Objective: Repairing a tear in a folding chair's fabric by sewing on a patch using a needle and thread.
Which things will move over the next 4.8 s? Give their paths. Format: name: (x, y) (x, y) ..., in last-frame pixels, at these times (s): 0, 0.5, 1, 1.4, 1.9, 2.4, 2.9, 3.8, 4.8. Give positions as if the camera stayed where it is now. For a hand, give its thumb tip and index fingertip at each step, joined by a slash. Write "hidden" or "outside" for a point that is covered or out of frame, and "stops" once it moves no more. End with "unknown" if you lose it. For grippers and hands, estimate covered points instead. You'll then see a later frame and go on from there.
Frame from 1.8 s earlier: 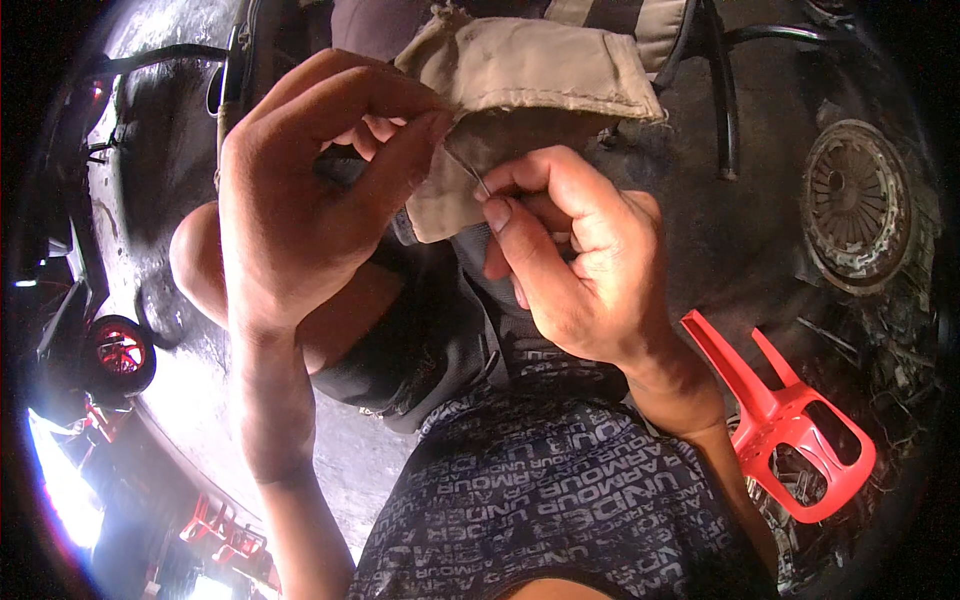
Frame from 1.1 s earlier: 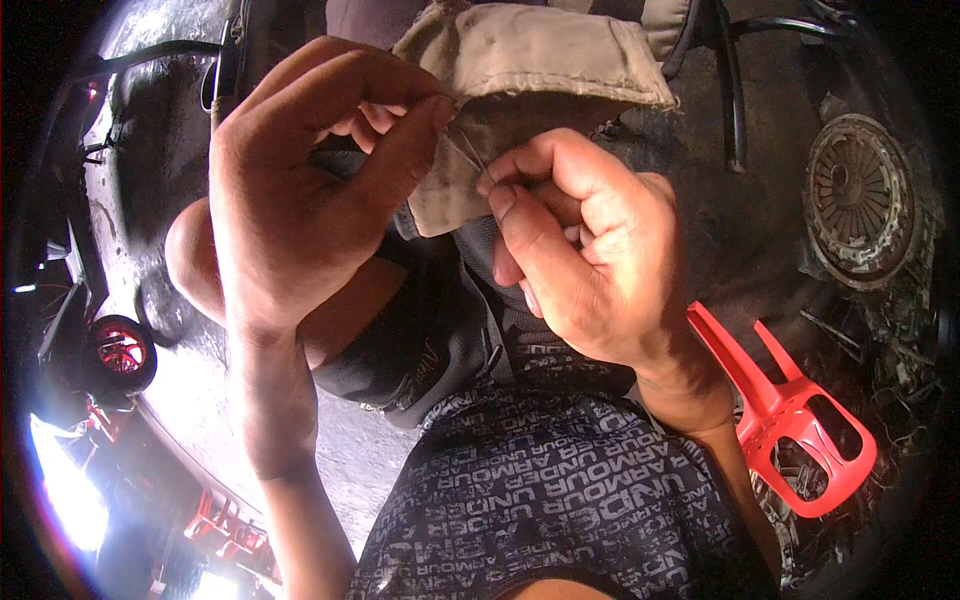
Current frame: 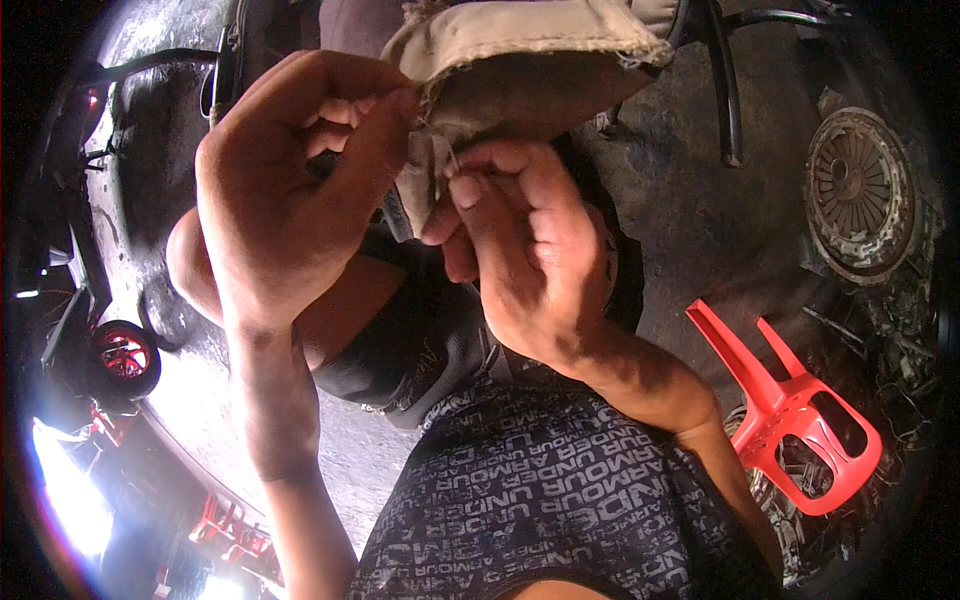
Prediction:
beige fabric patch: (507, 72) (500, 71) (498, 71) (501, 70) (510, 68) (464, 86) (471, 84) (511, 55) (507, 69)
sewing needle with thread: (451, 156) (441, 155) (441, 158) (440, 151) (435, 153) (436, 149) (435, 145) (460, 150) hidden
left hand: (388, 116)/(399, 95) (383, 119)/(394, 100) (388, 119)/(396, 99) (387, 118)/(394, 99) (416, 96)/(405, 75) (357, 84)/(365, 83) (362, 91)/(367, 80) (444, 158)/(448, 99) (510, 209)/(490, 129)
right hand: (458, 185)/(451, 174) (446, 192)/(435, 177) (444, 191)/(433, 173) (439, 188)/(434, 165) (444, 178)/(440, 164) (456, 175)/(443, 162) (462, 172)/(444, 159) (482, 172)/(458, 144) (515, 179)/(485, 162)

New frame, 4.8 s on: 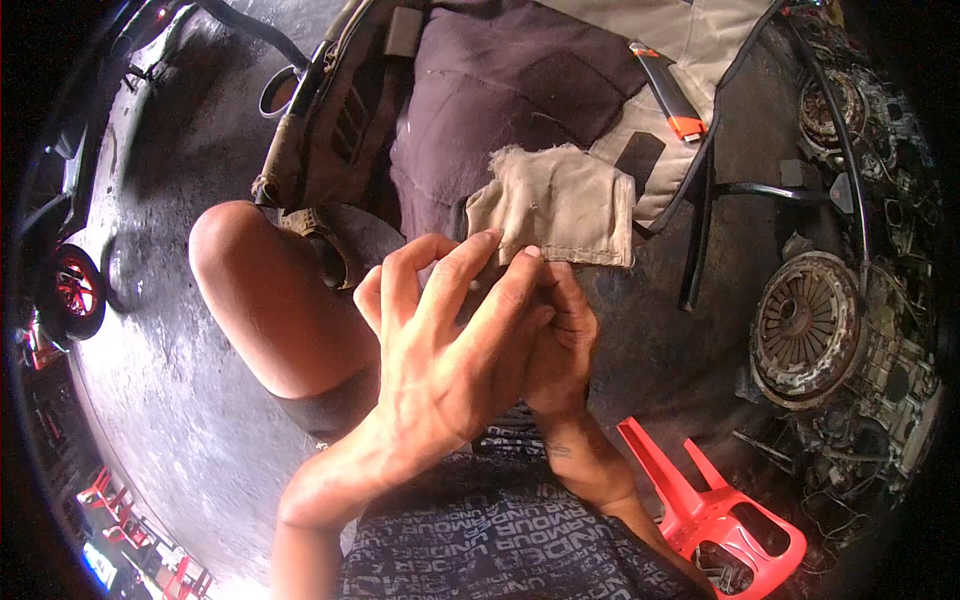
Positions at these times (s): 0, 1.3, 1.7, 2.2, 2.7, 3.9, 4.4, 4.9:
beige fabric patch: (552, 210) (551, 233) (525, 216) (520, 211) (533, 221) (542, 223) stops
left hand: (519, 319)/(532, 258) (488, 261)/(469, 261) (512, 244)/(503, 262) (500, 233)/(501, 252) (509, 240)/(504, 259) (486, 236)/(483, 249) (488, 234)/(486, 242) (488, 234)/(486, 240)
right hand: (528, 296)/(506, 274) (593, 265)/(603, 250) (544, 241)/(548, 234) (541, 247)/(544, 222) (577, 206)/(569, 210) unknown

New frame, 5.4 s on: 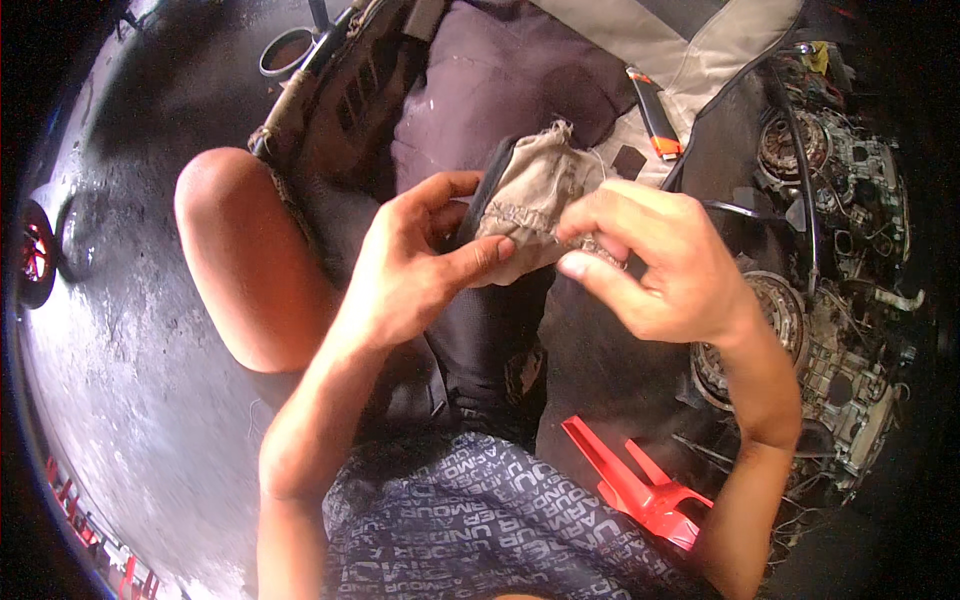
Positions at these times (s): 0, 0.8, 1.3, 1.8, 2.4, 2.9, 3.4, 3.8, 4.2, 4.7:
beige fabric patch: (537, 202) (517, 199) (521, 203) stops
sewing needle with thread: (848, 151) (538, 210) (533, 206) (548, 191) (547, 215) (539, 209) (536, 212) (530, 211) stops
left hand: (513, 245)/(501, 195) (505, 215)/(500, 208) (497, 210)/(504, 210) (498, 229)/(501, 206) (496, 230)/(506, 204) (498, 229)/(504, 200) (504, 228)/(504, 198) (501, 229)/(502, 202) (498, 229)/(503, 201) (506, 229)/(503, 199)
right hand: (583, 263)/(584, 242) (592, 205)/(568, 195) (554, 212)/(546, 196) (560, 198)/(562, 197) (588, 206)/(569, 201) (585, 202)/(563, 197) (581, 202)/(563, 195) (568, 197)/(551, 192) (563, 193)/(563, 197) (561, 192)/(563, 193)

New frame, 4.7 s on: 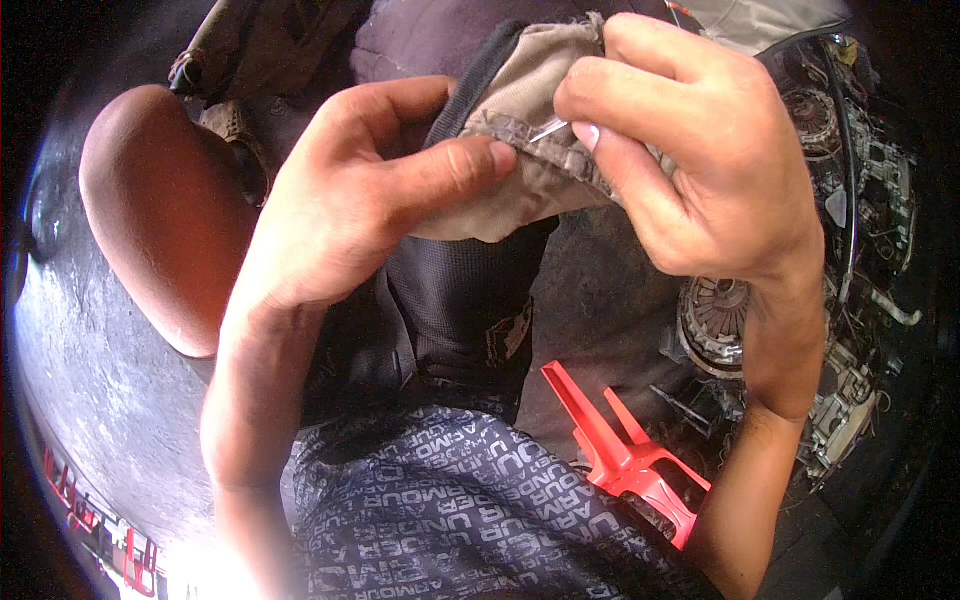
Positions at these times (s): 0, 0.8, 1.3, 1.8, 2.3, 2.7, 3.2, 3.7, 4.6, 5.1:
beige fabric patch: (530, 135) (540, 157) (535, 156) (561, 154) (552, 161) (537, 152) (530, 152) (527, 159) (539, 162) (541, 160)
sewing needle with thread: (549, 132) (556, 126) (543, 122) (560, 105) (544, 126) (546, 112) (546, 108) (546, 116) (551, 129) (551, 120)
left hand: (512, 161)/(506, 119) (536, 144)/(515, 136) (451, 156)/(479, 109) (484, 141)/(517, 119) (485, 142)/(496, 117) (498, 168)/(470, 52) (504, 176)/(458, 39) (518, 179)/(485, 41) (521, 186)/(477, 54) (532, 190)/(490, 51)
right hand: (604, 116)/(610, 118) (585, 123)/(606, 117) (589, 111)/(574, 103) (589, 93)/(572, 90) (579, 114)/(554, 108) (577, 91)/(564, 84) (558, 80)/(530, 71) (560, 119)/(473, 85) (575, 101)/(561, 106) (580, 92)/(561, 88)

